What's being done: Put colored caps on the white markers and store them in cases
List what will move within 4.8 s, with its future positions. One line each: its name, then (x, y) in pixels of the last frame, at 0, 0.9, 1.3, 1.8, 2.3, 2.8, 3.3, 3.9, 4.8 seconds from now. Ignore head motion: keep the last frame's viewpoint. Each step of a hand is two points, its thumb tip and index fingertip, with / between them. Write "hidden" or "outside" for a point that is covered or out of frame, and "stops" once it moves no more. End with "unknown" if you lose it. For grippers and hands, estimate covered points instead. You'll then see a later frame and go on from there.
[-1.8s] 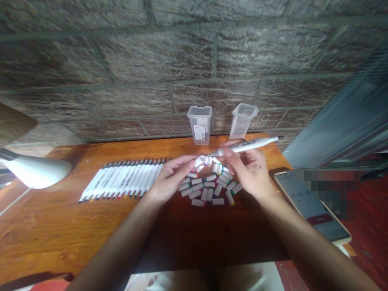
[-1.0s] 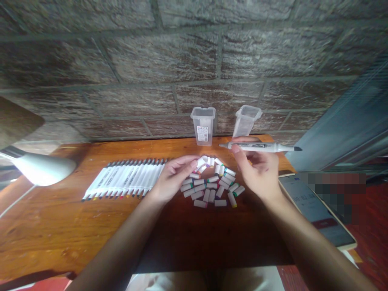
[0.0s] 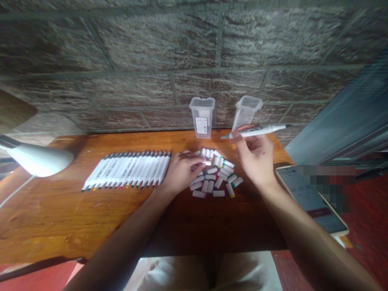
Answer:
white dual-tip marker: (255, 132) (258, 131) (256, 131) (255, 132) (254, 132) (256, 131) (257, 131) (256, 131) (230, 141)
white marker cap: hidden hidden hidden hidden (207, 164) (209, 157) (208, 158) (204, 157) (205, 153)
left hand: (206, 164)/(208, 163) (189, 151)/(188, 145) (197, 160)/(198, 157) (205, 184)/(198, 186) (209, 165)/(206, 164) (207, 162)/(212, 155) (206, 163)/(210, 155) (203, 160)/(203, 159) (203, 163)/(204, 153)
right hand: (234, 133)/(236, 133) (237, 130)/(238, 131) (236, 132)/(235, 132) (237, 131)/(236, 133) (236, 132)/(235, 133) (239, 129)/(238, 132) (241, 129)/(240, 135) (241, 129)/(240, 135) (229, 139)/(229, 145)

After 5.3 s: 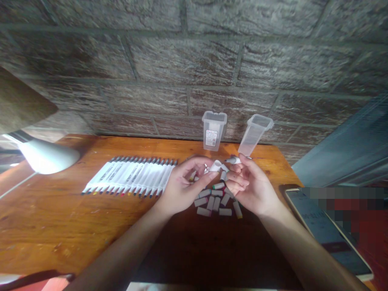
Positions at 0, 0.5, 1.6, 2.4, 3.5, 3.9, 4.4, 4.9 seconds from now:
white dual-tip marker: (235, 160) (235, 161) (256, 162) (260, 174) (253, 171) (256, 164) stops
white marker cap: (215, 166) (215, 165) (215, 165) (217, 166) (214, 174) (216, 179) stops
left hand: (214, 176)/(213, 168) (213, 175)/(213, 166) (212, 174)/(213, 166) (212, 174)/(211, 166) (214, 177)/(215, 177) (215, 180)/(216, 182) (213, 176)/(213, 177) (214, 195)/(207, 200)
right hand: (239, 155)/(241, 171) (239, 155)/(241, 171) (244, 160)/(241, 161) (237, 170)/(244, 190) (246, 164)/(241, 190) (253, 155)/(243, 180) (255, 153)/(245, 178) (254, 152)/(245, 176)

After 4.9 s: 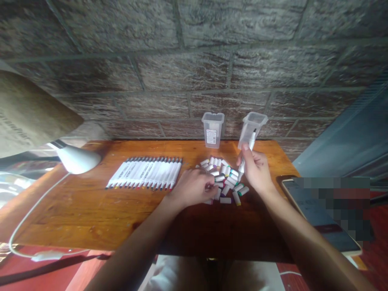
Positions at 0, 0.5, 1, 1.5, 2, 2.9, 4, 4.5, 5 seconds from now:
white dual-tip marker: (247, 154) (245, 157) (245, 158) (229, 171) (225, 180) (224, 177) (220, 189) stops
white marker cap with gray end: hidden hidden (215, 175) (200, 157) (199, 154) (199, 160) (206, 159) stops
left hand: (215, 186)/(209, 190) (217, 191)/(211, 193) (220, 178)/(216, 180) (198, 152)/(202, 150) (195, 152)/(198, 150) (195, 157)/(195, 153) (201, 159)/(201, 153) (201, 159)/(202, 153) (199, 157)/(200, 152)
right hand: (244, 145)/(239, 167) (242, 148)/(238, 168) (240, 148)/(237, 168) (215, 170)/(228, 185) (212, 177)/(227, 191) (212, 185)/(217, 189) (213, 204)/(205, 200) (213, 201)/(205, 200) (216, 197)/(207, 193)

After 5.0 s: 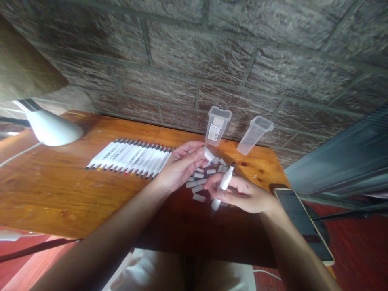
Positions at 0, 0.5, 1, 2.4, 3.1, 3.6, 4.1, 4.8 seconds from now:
white dual-tip marker: (223, 188) (224, 188) (223, 187) (254, 166) (263, 166) (245, 173) (254, 171) (257, 164)
left hand: (205, 152)/(206, 147) (205, 149)/(203, 153) (205, 149)/(203, 154) (209, 154)/(208, 150) (208, 154)/(207, 151) (210, 152)/(210, 154) stops
right hand: (216, 198)/(206, 192) (211, 194)/(210, 196) (209, 196)/(209, 197) (233, 163)/(233, 157) (243, 159)/(244, 154) (226, 168)/(225, 161) (234, 163)/(234, 158) (239, 159)/(239, 153)

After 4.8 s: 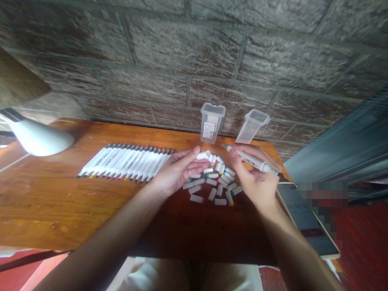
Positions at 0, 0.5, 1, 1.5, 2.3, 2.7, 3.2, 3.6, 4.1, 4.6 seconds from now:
white dual-tip marker: (252, 160) (260, 149) (242, 153) (235, 154) (229, 152) (227, 153) (222, 155) (201, 138) (198, 145) (201, 146)
white marker cap with gray end: (203, 155) (204, 154) (210, 157) (207, 159) (205, 160) (203, 162) (207, 166) (199, 164) (189, 162) (191, 164)
left hand: (201, 148)/(202, 156) (202, 150)/(202, 154) (206, 159)/(204, 153) (213, 166)/(209, 155) (208, 167)/(211, 158) (207, 168)/(210, 160) (214, 169)/(215, 160) (197, 152)/(197, 147) (198, 148)/(200, 157) (202, 152)/(202, 157)
right hand: (233, 156)/(232, 150) (241, 149)/(243, 146) (226, 156)/(232, 147) (225, 155)/(226, 158) (229, 153)/(226, 151) (225, 156)/(222, 154) (217, 158)/(221, 166) (233, 149)/(232, 150) (211, 164)/(212, 155) (218, 154)/(219, 150)

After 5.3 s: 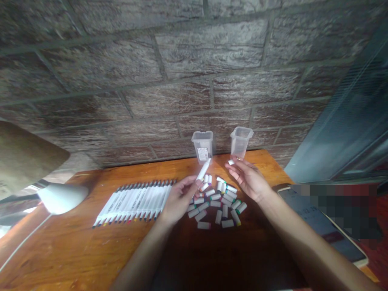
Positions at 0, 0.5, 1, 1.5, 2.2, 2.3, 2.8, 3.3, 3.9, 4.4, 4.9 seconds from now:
white dual-tip marker: (202, 173) (208, 178) (208, 179) stops
white marker cap with gray end: (231, 162) (230, 163) (225, 167) (220, 172) (220, 169) (220, 169) (219, 173) (220, 174) (222, 171) stops
left hand: (203, 182)/(204, 183) (204, 183)/(207, 181) (207, 186)/(206, 182) (206, 188)/(205, 180) stops
right hand: (233, 159)/(234, 158) (232, 160)/(233, 155) (226, 164)/(225, 160) (222, 169)/(219, 164) (223, 170)/(220, 162) (223, 169)/(220, 163) (222, 171)/(221, 165) (222, 170)/(221, 166) (226, 166)/(223, 164) (226, 168)/(225, 164) (226, 167)/(227, 165)

